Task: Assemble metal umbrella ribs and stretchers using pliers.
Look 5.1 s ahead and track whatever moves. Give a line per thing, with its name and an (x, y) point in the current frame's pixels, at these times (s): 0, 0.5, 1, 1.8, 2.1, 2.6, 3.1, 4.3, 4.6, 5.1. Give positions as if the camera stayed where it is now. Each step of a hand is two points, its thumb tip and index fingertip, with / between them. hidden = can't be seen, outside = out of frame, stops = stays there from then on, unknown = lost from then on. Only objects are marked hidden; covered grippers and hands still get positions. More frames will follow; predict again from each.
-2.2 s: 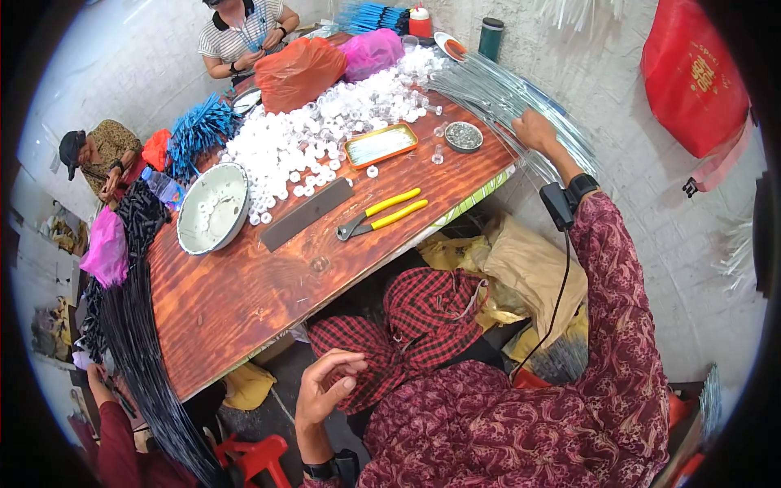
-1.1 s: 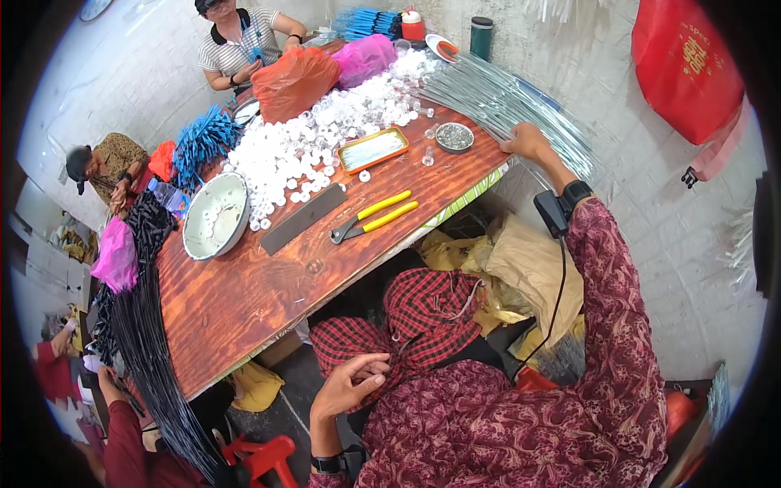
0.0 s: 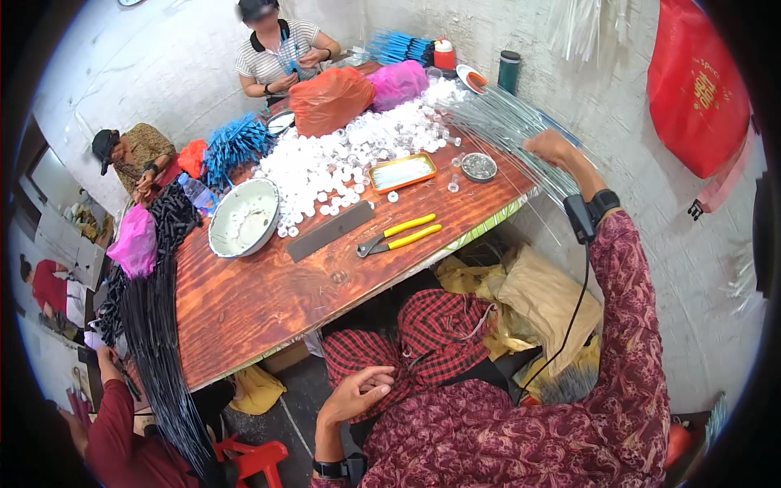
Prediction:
handful of silver umbrella ribs: (519, 134) (506, 143) (505, 120) (427, 93) (309, 175) (213, 295) (244, 244) (227, 220) (258, 204) (260, 244)
left hand: (388, 388)/(390, 369) (389, 386)/(391, 369) (391, 382)/(393, 369) (391, 370)/(398, 354) (351, 312)/(350, 283) (237, 295)/(250, 273) (260, 258)/(271, 242) (285, 281)/(300, 264) (292, 261)/(300, 256) (297, 305)/(324, 283)
right hand: (521, 143)/(533, 156) (506, 150)/(512, 164) (507, 147)/(507, 157) (449, 117)/(458, 129) (361, 200)/(371, 208) (281, 310)/(282, 292) (282, 285)/(291, 282) (298, 287)/(282, 268) (297, 279)/(283, 254) (329, 315)/(328, 328)

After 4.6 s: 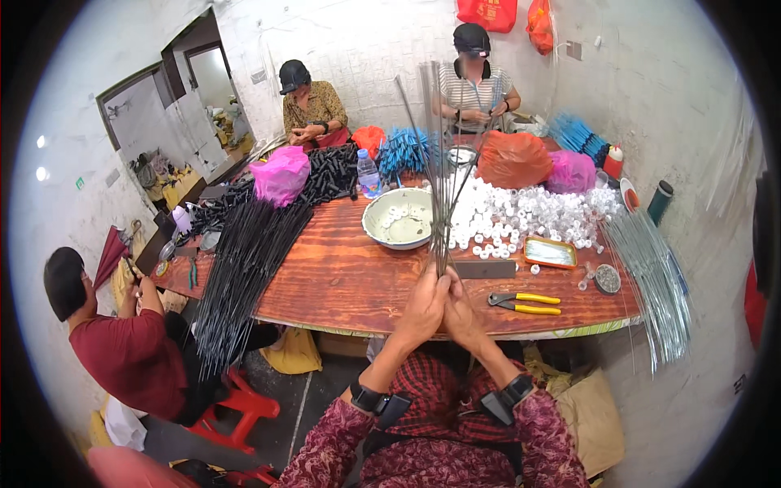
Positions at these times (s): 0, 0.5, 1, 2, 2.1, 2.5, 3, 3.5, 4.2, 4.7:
handful of silver umbrella ribs: (441, 217) (427, 248) (410, 272) (407, 289) (407, 289) (406, 291) (410, 291) (411, 289) (389, 297) (405, 299)
left hand: (445, 276)/(451, 276) (433, 310)/(459, 306) (436, 332)/(444, 323) (427, 326)/(434, 321) (426, 327)/(433, 321) (420, 324)/(430, 320) (424, 326)/(428, 319) (427, 328)/(433, 327) (398, 319)/(406, 326) (415, 326)/(423, 336)
right hand: (438, 291)/(433, 266) (449, 332)/(436, 342) (445, 344)/(433, 373) (437, 343)/(437, 339) (437, 342)/(437, 340) (438, 342)/(439, 346) (441, 342)/(439, 349) (442, 345)/(440, 347) (448, 346)/(443, 347) (445, 346)/(434, 355)

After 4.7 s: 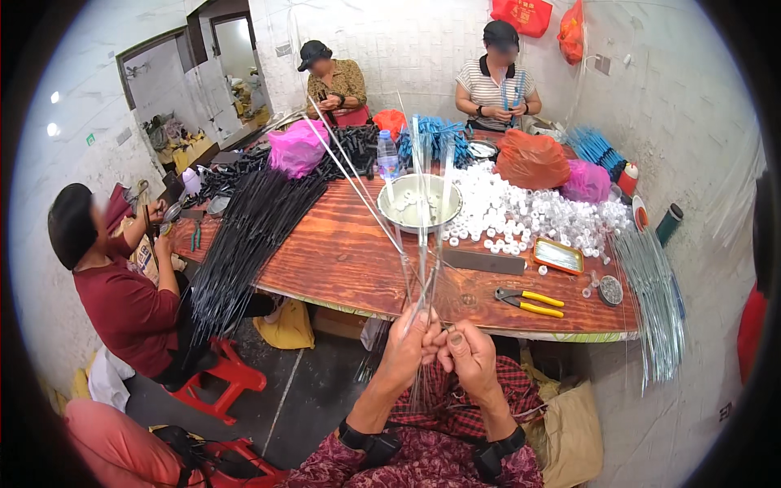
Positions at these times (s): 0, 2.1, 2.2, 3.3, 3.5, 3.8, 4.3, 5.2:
handful of silver umbrella ribs: (419, 281) (411, 287) (411, 287) (434, 284) (440, 283) (435, 288) (399, 285) (431, 290)
left hand: (425, 309)/(432, 321) (418, 303)/(426, 302) (418, 303)/(426, 302) (431, 310)/(443, 312) (435, 312)/(448, 312) (434, 311)/(444, 315) (405, 302)/(415, 307) (422, 308)/(438, 312)
right hand: (454, 334)/(440, 343) (426, 343)/(442, 334) (426, 343)/(442, 333) (439, 340)/(445, 339) (444, 339)/(449, 340) (451, 338)/(452, 341) (495, 324)/(490, 327) (442, 348)/(451, 348)

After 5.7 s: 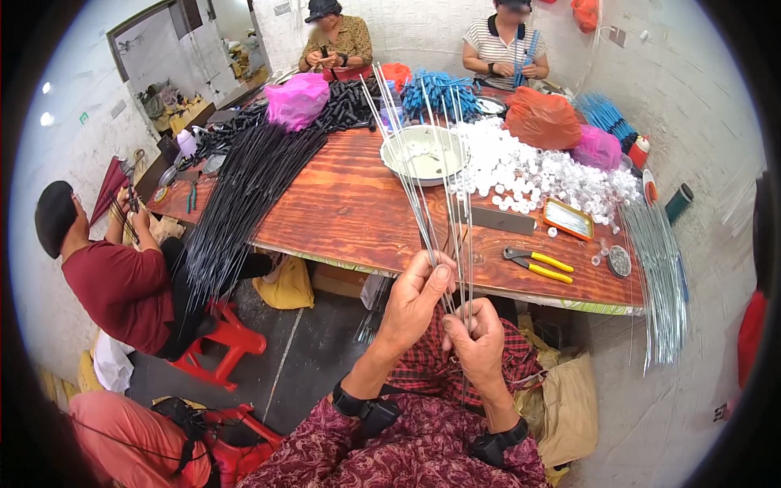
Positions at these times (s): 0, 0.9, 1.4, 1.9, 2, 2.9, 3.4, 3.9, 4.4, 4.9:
handful of silver umbrella ribs: (441, 242) (417, 239) (412, 237) (415, 234) (414, 235) (421, 246) stops
left hand: (442, 265)/(452, 265) (414, 249)/(428, 252) (412, 253)/(424, 247) (421, 262)/(424, 247) (420, 264)/(421, 249) (423, 278)/(425, 262) (417, 271)/(418, 259) (419, 265)/(419, 254) (424, 267)/(424, 259) (433, 273)/(437, 264)
right hand: (446, 318)/(456, 317) (438, 322)/(448, 322) (440, 320)/(445, 322) (443, 319)/(448, 320) (441, 320)/(448, 322) (439, 319)/(439, 323) (447, 317)/(447, 321) (448, 321)/(448, 323) (450, 324)/(452, 325) (454, 325)/(457, 326)

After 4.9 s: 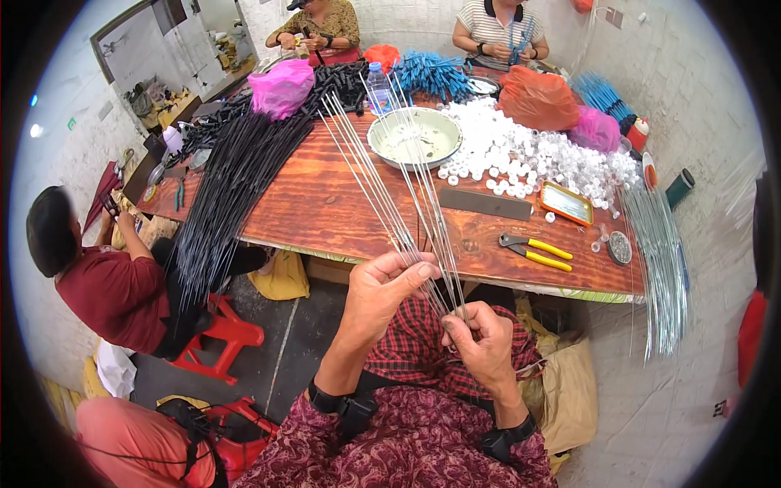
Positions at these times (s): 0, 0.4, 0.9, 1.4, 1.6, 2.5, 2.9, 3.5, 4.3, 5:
handful of silver umbrella ribs: (415, 238) (418, 239) (417, 235) (420, 234) (419, 232) (396, 257) (368, 256) (369, 259) (448, 266) (460, 295)
left hand: (424, 266)/(429, 255) (425, 262)/(429, 253) (434, 259)/(436, 249) (438, 261)/(438, 249) (437, 262)/(437, 249) (388, 242)/(386, 228) (351, 235)/(348, 222) (374, 261)/(372, 240) (463, 301)/(464, 282) (472, 341)/(478, 321)
right hand: (448, 319)/(452, 319) (456, 318)/(456, 318) (460, 324)/(462, 321) (461, 324)/(463, 322) (462, 322)/(463, 316) (502, 351)/(505, 345) (527, 334)/(521, 334) (542, 323)/(537, 320) (494, 362)/(498, 355) (500, 398)/(505, 394)

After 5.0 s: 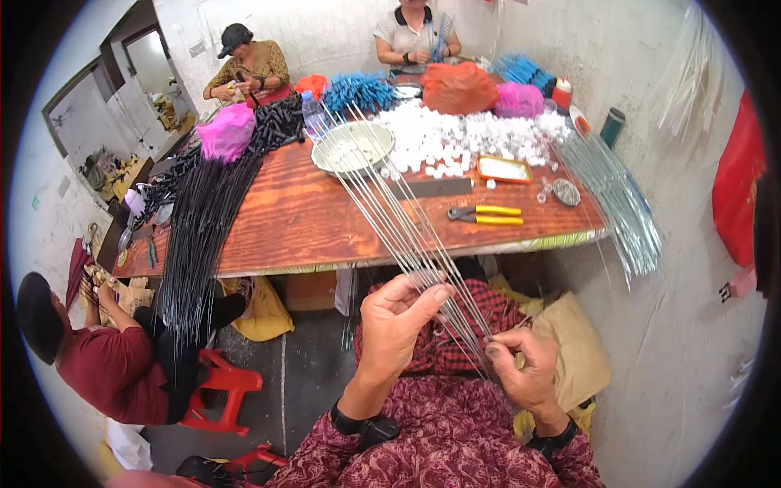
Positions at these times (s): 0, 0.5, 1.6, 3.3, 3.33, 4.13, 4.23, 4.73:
handful of silver umbrella ribs: (417, 259) (432, 290) (430, 281) (432, 282) stops
left hand: (440, 294)/(439, 276) (438, 293)/(439, 289) (439, 291)/(439, 287) (440, 292)/(435, 285) stops
right hand: (489, 344)/(492, 339) (466, 330)/(468, 331) (454, 304)/(457, 308) (468, 330)/(468, 334) (468, 332)/(467, 335) (460, 329)/(461, 331) (460, 331)/(459, 332) (458, 324)/(456, 329)

